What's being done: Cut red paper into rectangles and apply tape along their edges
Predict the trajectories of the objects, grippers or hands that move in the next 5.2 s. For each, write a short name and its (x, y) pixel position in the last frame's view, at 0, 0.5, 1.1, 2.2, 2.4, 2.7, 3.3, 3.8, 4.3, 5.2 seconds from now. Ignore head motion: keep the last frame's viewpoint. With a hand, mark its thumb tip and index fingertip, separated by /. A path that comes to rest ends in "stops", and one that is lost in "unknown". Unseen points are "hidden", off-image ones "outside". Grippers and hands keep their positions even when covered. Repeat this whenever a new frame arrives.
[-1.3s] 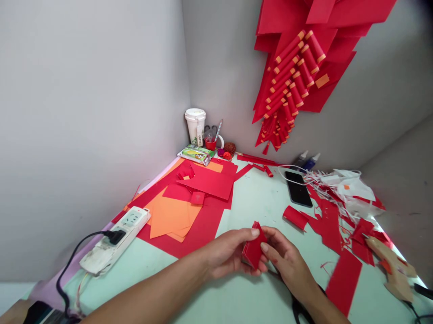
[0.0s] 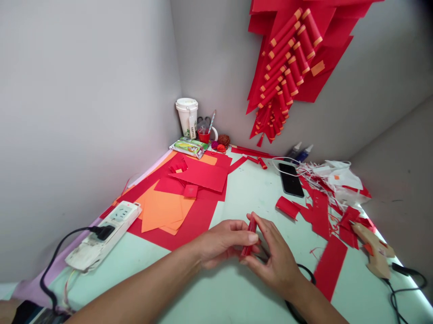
stack of red paper rectangles: (250, 237) (257, 236) (251, 233) (240, 229) (243, 234) (243, 232) (243, 234) (243, 235) (243, 235) (260, 219)
left hand: (259, 240)/(254, 240) (267, 257)/(255, 246) (255, 237)/(265, 233) (234, 202)/(256, 215) (239, 206)/(263, 225) (233, 202)/(264, 223) (235, 204)/(263, 228) (235, 204)/(261, 226) (252, 224)/(260, 231) (255, 226)/(252, 229)
right hand: (243, 255)/(251, 216) (248, 252)/(251, 219) (258, 232)/(255, 222) (246, 252)/(258, 219) (241, 256)/(253, 217) (256, 248)/(263, 213) (267, 240)/(265, 214) (245, 254)/(253, 216) (239, 259)/(246, 220) (269, 223)/(262, 221)

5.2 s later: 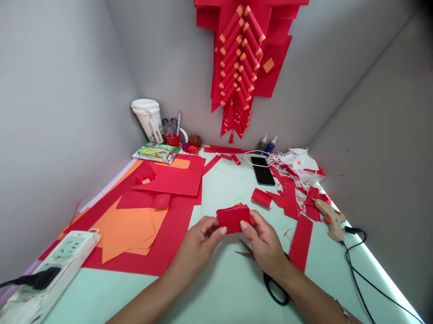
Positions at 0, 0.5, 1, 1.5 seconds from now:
stack of red paper rectangles: (234, 219) (229, 225) (224, 230) (229, 234)
left hand: (228, 228)/(228, 231) (216, 229)/(216, 234) (214, 236)/(220, 232) (213, 238)/(220, 239)
right hand: (243, 221)/(236, 221) (233, 227)/(230, 224) (230, 235)/(226, 224) (233, 236)/(227, 233)

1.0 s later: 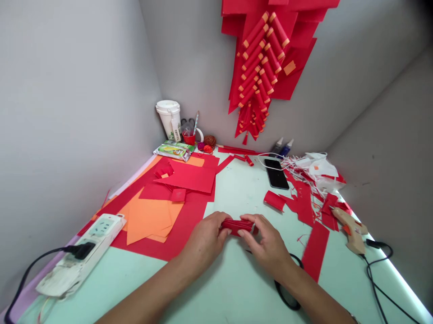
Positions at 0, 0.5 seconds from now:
right hand: (243, 232)/(240, 221) (246, 233)/(240, 230)

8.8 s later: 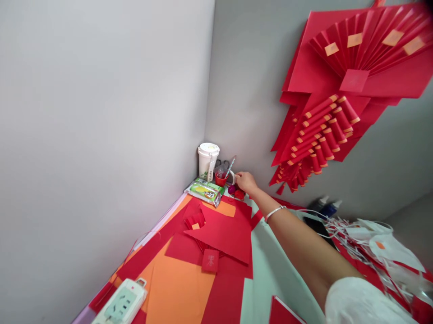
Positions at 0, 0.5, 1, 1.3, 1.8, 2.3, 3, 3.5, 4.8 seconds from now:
thin white tape roll with yellow core: (231, 178) (235, 174) (284, 240) outside outside outside outside outside outside
right hand: (232, 176)/(234, 174) (237, 174)/(238, 173) (294, 265)/(289, 263) outside outside/(365, 323) outside outside outside outside

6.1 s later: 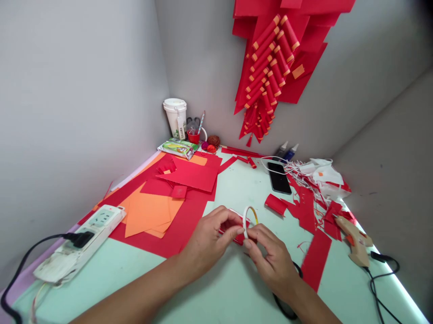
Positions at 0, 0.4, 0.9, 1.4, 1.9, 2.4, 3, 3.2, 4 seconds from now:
thin white tape roll with yellow core: (250, 222) (251, 224) (251, 224) (252, 224) (252, 223) (251, 223) (255, 220) (245, 224) (279, 217)
left hand: (243, 228)/(243, 230) (242, 229)/(242, 231) (242, 229)/(241, 229) (241, 229)/(242, 230) (241, 230)/(241, 230) (242, 231)/(239, 234) (239, 226)/(237, 230) (239, 224)/(235, 229) (232, 240)/(235, 214)
right hand: (248, 242)/(242, 243) (246, 245)/(241, 246) (246, 244)/(242, 246) (248, 243)/(242, 245) (248, 242)/(240, 242) (248, 242)/(240, 240) (250, 235)/(248, 226) (249, 236)/(244, 225) (291, 213)/(286, 214)

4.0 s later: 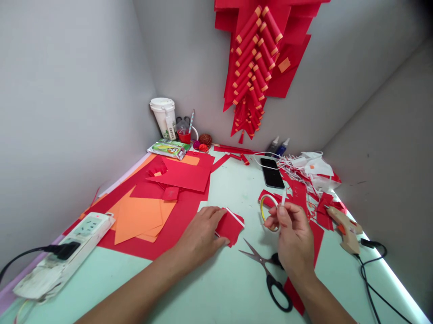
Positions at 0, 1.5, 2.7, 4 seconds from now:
thin white tape roll with yellow core: (270, 212) (260, 211) (260, 211) (257, 213)
red paper rectangle with taped edge: hidden (229, 215) (217, 280) (217, 280)
red paper rectangle with taped edge: hidden hidden (231, 224) (221, 270)
left hand: (226, 238)/(228, 212) (219, 215)/(223, 215) (235, 234)/(231, 208) (218, 286)/(215, 268)
right hand: (281, 208)/(277, 209) (261, 216)/(261, 218) stops

